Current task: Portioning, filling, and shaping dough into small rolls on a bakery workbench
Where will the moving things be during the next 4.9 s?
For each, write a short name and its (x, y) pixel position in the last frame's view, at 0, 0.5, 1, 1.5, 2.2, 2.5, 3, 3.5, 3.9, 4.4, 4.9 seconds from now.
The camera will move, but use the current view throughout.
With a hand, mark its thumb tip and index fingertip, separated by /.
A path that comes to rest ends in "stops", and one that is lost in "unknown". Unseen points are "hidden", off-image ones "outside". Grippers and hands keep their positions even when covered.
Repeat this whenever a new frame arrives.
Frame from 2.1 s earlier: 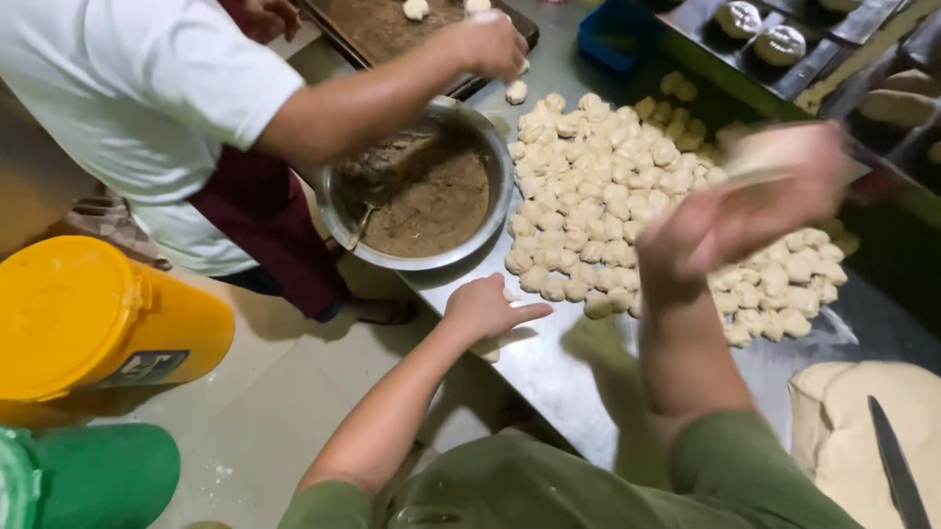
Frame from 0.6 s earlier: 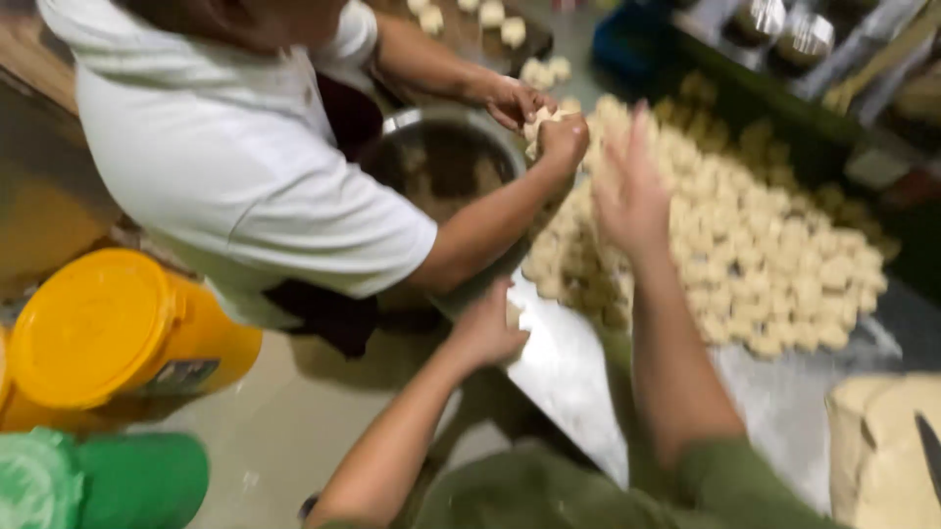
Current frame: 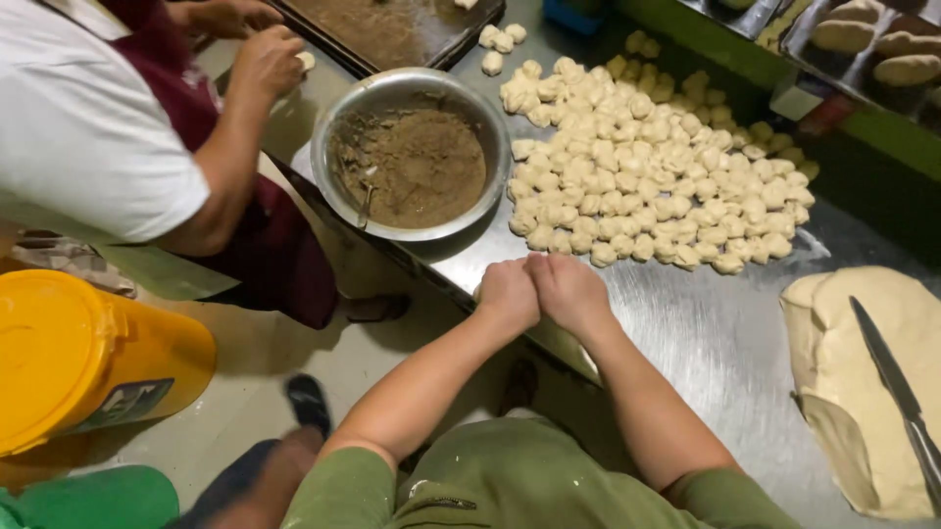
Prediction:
short dough strip: (535, 294) (497, 255) (495, 263) (493, 244) (478, 263) (487, 265) (455, 263) (475, 266) (446, 229) hidden hidden
left hand: (537, 285)/(534, 282) (534, 247)/(491, 247) (500, 279)/(498, 262) (512, 250)/(476, 245) (486, 277)/(477, 274) (497, 260)/(481, 273) (480, 268)/(446, 246) (479, 275)/(462, 271) (450, 229)/(436, 243) (381, 346)/(386, 370) (449, 310)/(451, 328)
right hand: (526, 260)/(537, 276) (550, 96)/(623, 69) (511, 258)/(499, 250) (545, 229)/(571, 222) (486, 255)/(479, 250) (484, 257)/(492, 269) (516, 115)/(506, 95) (480, 248)/(469, 236) (485, 267)/(501, 275) (537, 236)/(537, 233) (593, 395)/(589, 390)

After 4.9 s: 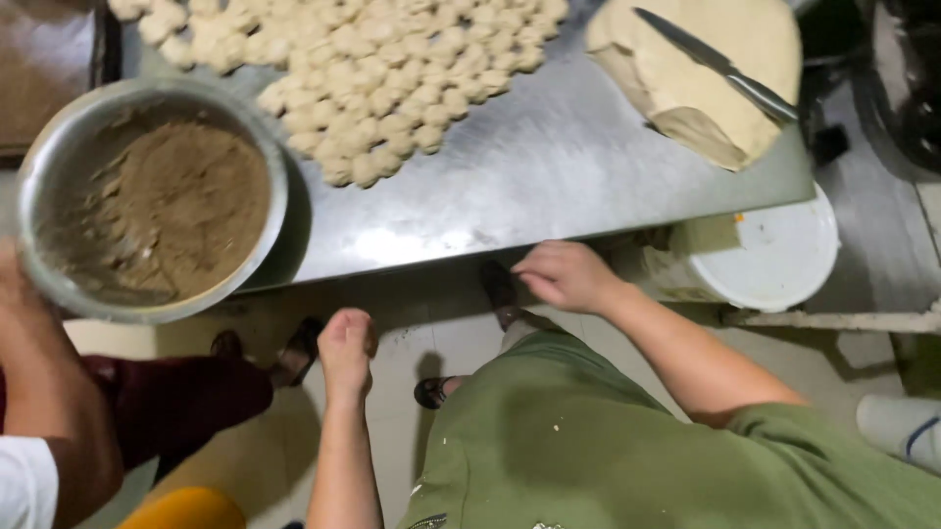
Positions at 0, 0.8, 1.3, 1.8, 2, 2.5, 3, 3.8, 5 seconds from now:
steel kitchen knife: (716, 62) (760, 51) (738, 125) (714, 152) (667, 139) (724, 46) (687, 90) (742, 60) (742, 60)
long dough rope: hidden hidden hidden hidden hidden hidden (647, 111) (625, 157) (563, 163)
left hand: (355, 311)/(372, 324) (704, 118)/(668, 122) (671, 118)/(666, 123) (475, 105)/(447, 101) (301, 46)/(320, 56) (594, 43)/(564, 12) (642, 117)/(633, 99) (655, 182)/(620, 132) (553, 214)/(523, 201)
right hand: (523, 275)/(517, 273) (770, 112)/(774, 94) (761, 158)/(755, 178) (763, 178)/(739, 193) (731, 166)/(701, 177) (727, 70)/(726, 82) (745, 88)/(744, 104) (638, 177)/(633, 131) (595, 205)/(599, 154)

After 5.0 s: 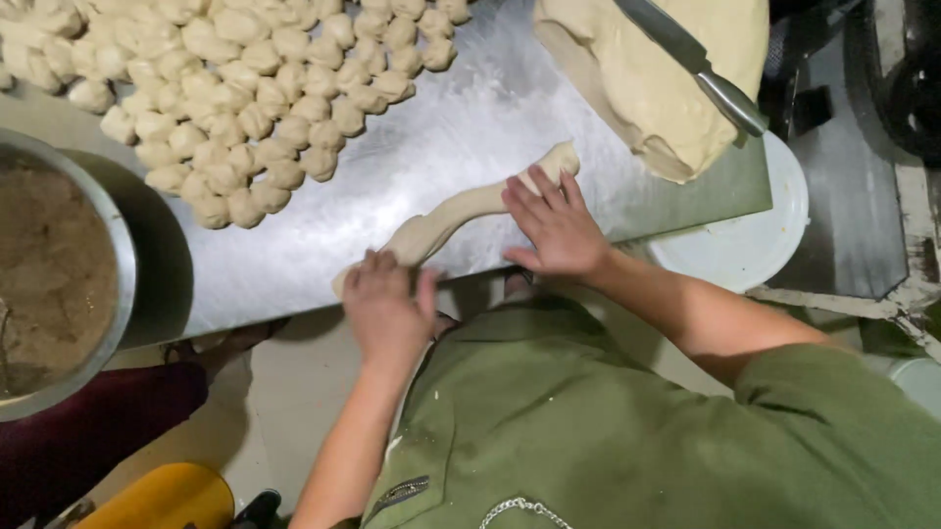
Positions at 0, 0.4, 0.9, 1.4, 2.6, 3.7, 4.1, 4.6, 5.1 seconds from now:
long dough rope: (459, 210) (459, 134) (463, 189) (443, 196) (287, 247) (255, 305) (243, 270) (261, 286) (235, 271)
left hand: (445, 276)/(413, 258) (454, 110)/(373, 74) (405, 240)/(330, 239) (410, 265)/(339, 260) (235, 190)/(214, 209) (241, 231)/(220, 234) (228, 252)/(127, 205) (208, 221)/(227, 232) (205, 225)/(141, 215)
right hand: (500, 255)/(504, 193) (450, 86)/(464, 5) (522, 166)/(518, 109) (571, 159)/(564, 123) (206, 112)/(207, 93) (235, 314)/(262, 304) (139, 205)/(159, 186) (143, 267)/(214, 251) (94, 120)/(24, 79)

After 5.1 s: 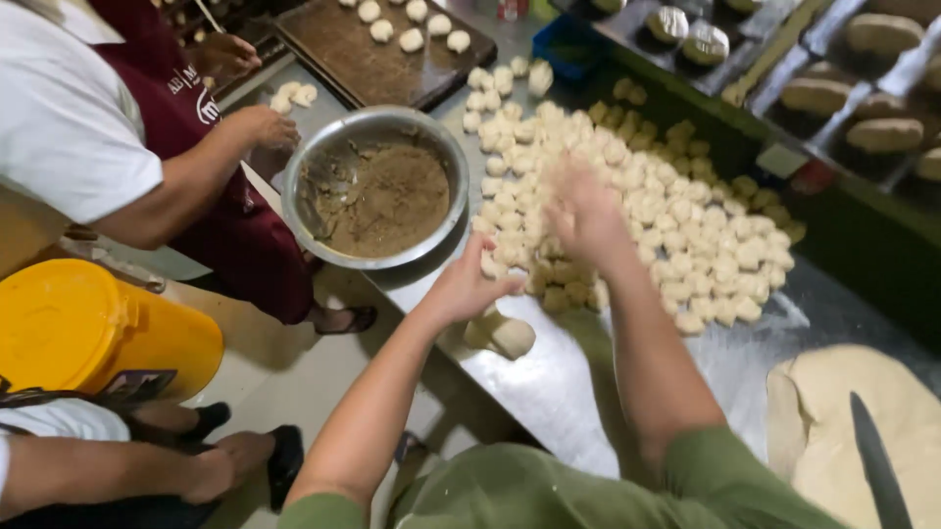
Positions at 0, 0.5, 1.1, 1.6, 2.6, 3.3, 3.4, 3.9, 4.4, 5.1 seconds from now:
long dough rope: (497, 312) (488, 334) (477, 304) (480, 319) (477, 297) (475, 294) (475, 299) (512, 297) (452, 309) (494, 295)
left hand: (521, 282)/(494, 245) (509, 293)/(505, 295) (483, 291)/(465, 247) (493, 291)/(492, 288) (501, 291)/(510, 264) (512, 266)/(478, 251) (495, 278)/(477, 229) (522, 299)/(518, 296) (504, 265)/(461, 256) (511, 298)/(509, 293)
right hand: (541, 204)/(543, 172) (483, 279)/(496, 273) (534, 176)/(539, 138) (488, 273)/(488, 265) (490, 272)/(484, 262) (516, 227)/(498, 191) (519, 243)/(504, 208) (513, 264)/(524, 263) (517, 180)/(528, 168) (489, 259)/(495, 271)

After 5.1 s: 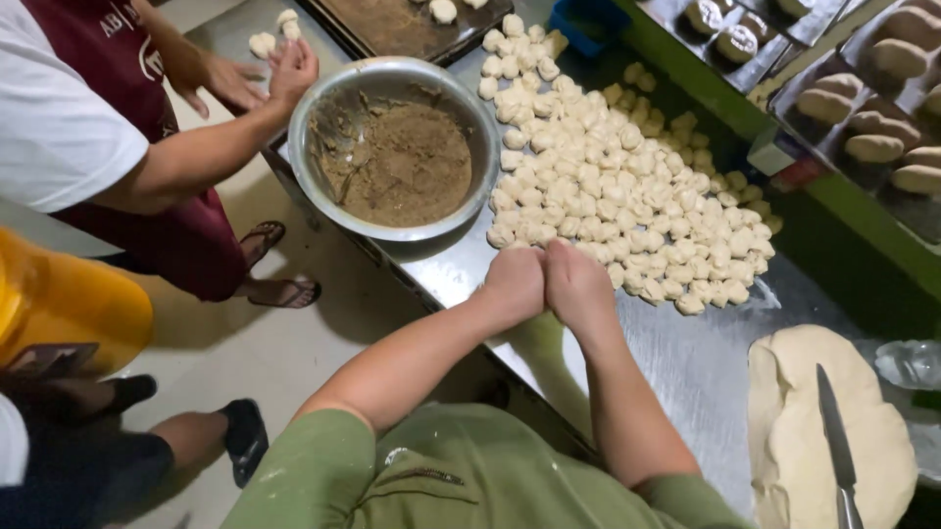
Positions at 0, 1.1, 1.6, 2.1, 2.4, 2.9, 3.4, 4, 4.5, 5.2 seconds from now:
long dough rope: (541, 287) (529, 288) (519, 245) (484, 265) (507, 301) (518, 250) (498, 266) (465, 252) (496, 257) (509, 263)
left hand: (554, 289)/(547, 283) (545, 284)/(537, 280) (562, 263)/(508, 254) (484, 296)/(489, 227) (523, 290)/(518, 291) (544, 257)/(501, 251) (503, 283)/(502, 225) (511, 242)/(502, 246) (518, 265)/(490, 236) (517, 258)/(509, 261)
right hand: (552, 251)/(546, 263) (543, 258)/(532, 264) (696, 240)/(707, 215) (486, 275)/(481, 261) (517, 280)/(515, 275) (640, 259)/(669, 260) (496, 260)/(496, 252) (508, 325)/(497, 321) (582, 140)/(592, 144) (515, 243)/(521, 267)

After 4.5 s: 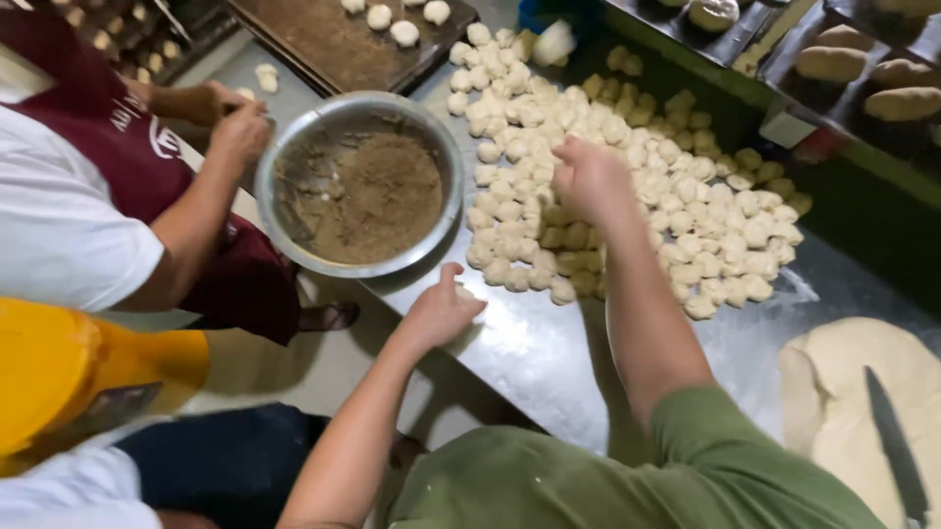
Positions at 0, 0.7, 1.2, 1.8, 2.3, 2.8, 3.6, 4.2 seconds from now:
long dough rope: (465, 300) (482, 303) (494, 300) (458, 311) (450, 197) (321, 320) (314, 351) (335, 397)
left hand: (486, 308)/(460, 276) (493, 295)/(489, 296) (545, 319)/(493, 283) (462, 309)/(463, 298) (458, 201)/(440, 199) (362, 320)/(322, 334) (354, 355)/(315, 353) (348, 409)/(349, 339)
right hand: (545, 161)/(561, 161) (475, 288)/(494, 306) (555, 117)/(605, 71) (458, 283)/(463, 274) (455, 260)/(474, 260) (545, 93)/(543, 96) (510, 103)/(522, 92) (324, 411)/(330, 368)

